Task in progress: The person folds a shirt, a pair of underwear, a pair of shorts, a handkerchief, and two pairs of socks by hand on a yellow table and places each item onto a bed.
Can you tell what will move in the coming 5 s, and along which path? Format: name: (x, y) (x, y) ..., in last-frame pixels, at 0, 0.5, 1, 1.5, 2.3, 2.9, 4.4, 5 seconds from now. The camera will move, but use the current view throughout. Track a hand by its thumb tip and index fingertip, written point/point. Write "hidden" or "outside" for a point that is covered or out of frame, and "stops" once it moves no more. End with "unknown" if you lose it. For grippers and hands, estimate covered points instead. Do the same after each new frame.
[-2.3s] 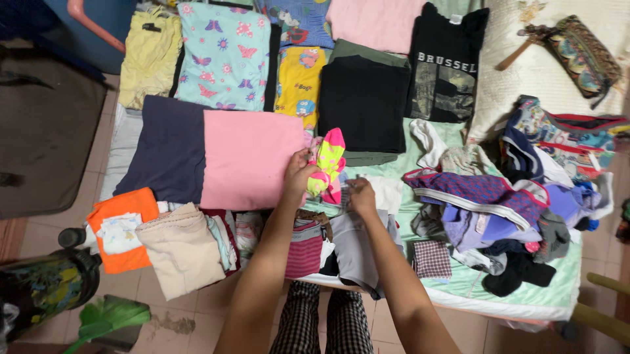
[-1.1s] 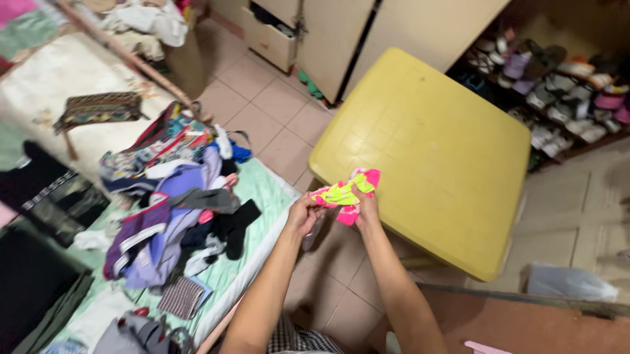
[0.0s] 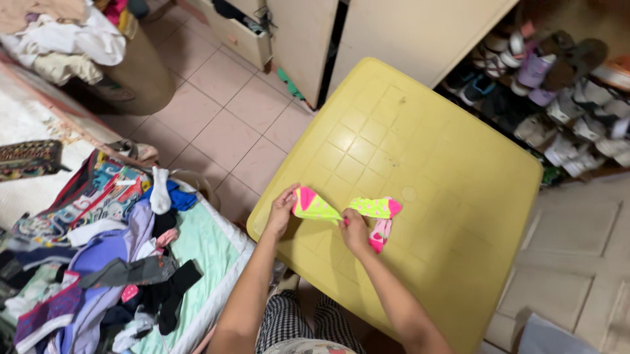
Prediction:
neon yellow sock with pink toe: (315, 206) (307, 203) (308, 204) (314, 202) (299, 209) stops
neon yellow sock with pink toe: (375, 207) (375, 207) (375, 207) (375, 207) (375, 207) (359, 208) (316, 240) (318, 240)
left hand: (297, 197)/(298, 184) (280, 210)/(273, 197) (274, 213)/(277, 205) (304, 217)/(310, 203) (284, 214)/(278, 205) (358, 221)/(356, 201) (285, 241)/(278, 235) (306, 255)/(306, 235)
right hand: (341, 220)/(344, 216) (346, 201)/(340, 196) (337, 191)/(342, 188) (334, 204)/(335, 187) (301, 226)/(296, 211) (368, 203)/(364, 203) (347, 223)/(353, 218) (355, 230)/(355, 226)

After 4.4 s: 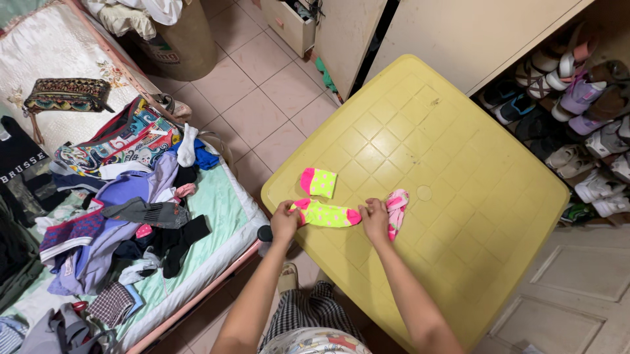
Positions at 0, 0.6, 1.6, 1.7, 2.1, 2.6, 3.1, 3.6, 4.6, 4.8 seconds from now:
neon yellow sock with pink toe: (327, 214) (329, 214) (315, 206) (309, 212) (310, 212) (323, 219) (329, 215) (317, 190) (310, 183) (319, 182)
left hand: (298, 210)/(292, 203) (315, 226)/(318, 208) (293, 208)/(294, 199) (296, 209)/(294, 201) (309, 216)/(306, 209) (312, 215)/(311, 205) (317, 212)/(310, 202) (308, 195)/(308, 171) (341, 191)/(341, 173) (380, 217)/(379, 201)
right hand: (361, 205)/(367, 201) (367, 214)/(367, 210) (305, 212)/(305, 209) (322, 211)/(322, 205) (310, 224)/(308, 205) (334, 221)/(332, 214) (339, 213)/(351, 207) (322, 191)/(322, 185) (386, 203)/(400, 185) (382, 207)/(386, 195)

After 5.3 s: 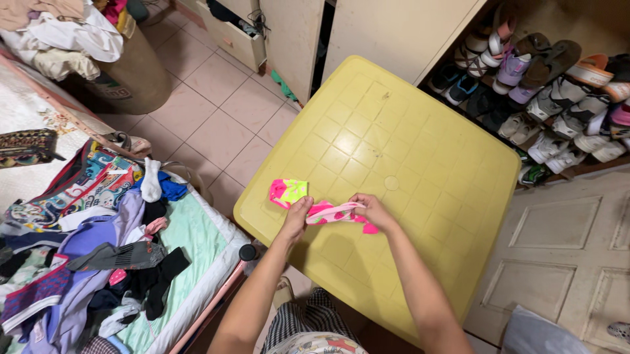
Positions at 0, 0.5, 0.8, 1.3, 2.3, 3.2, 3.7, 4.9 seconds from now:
pink strawberry-print sock: (325, 211) (297, 210) (300, 220) (301, 212) (303, 222) (321, 225) (316, 223) (301, 226)
pink strawberry-print sock: (352, 214) (370, 201) (373, 213) stops
left hand: (310, 199)/(315, 202) (284, 202)/(288, 206) (292, 221)/(293, 212) (262, 216)/(258, 216) (276, 227)/(268, 209) (291, 230)/(293, 219) (323, 240)/(318, 221) (288, 231)/(289, 222)
right hand: (353, 210)/(350, 205) (366, 207)/(376, 197) (318, 230)/(320, 210) (340, 198)/(340, 200) (335, 225)/(339, 213) (344, 214)/(350, 209) (340, 215)/(345, 215) (338, 219)/(340, 203)

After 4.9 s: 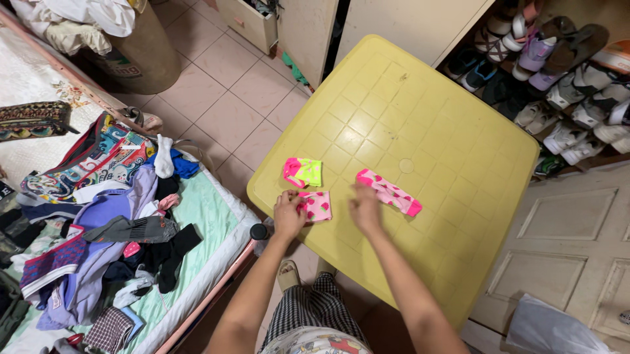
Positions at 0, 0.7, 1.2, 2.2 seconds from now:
pink strawberry-print sock: (390, 194) (341, 201) (319, 202) (334, 200)
left hand: (302, 211)/(304, 203) (328, 190)/(328, 189) (288, 197)/(287, 191) (298, 201)/(301, 198)
right hand: (352, 202)/(354, 186) (349, 203)/(348, 195) (350, 198)/(352, 196) (369, 183)/(369, 183)

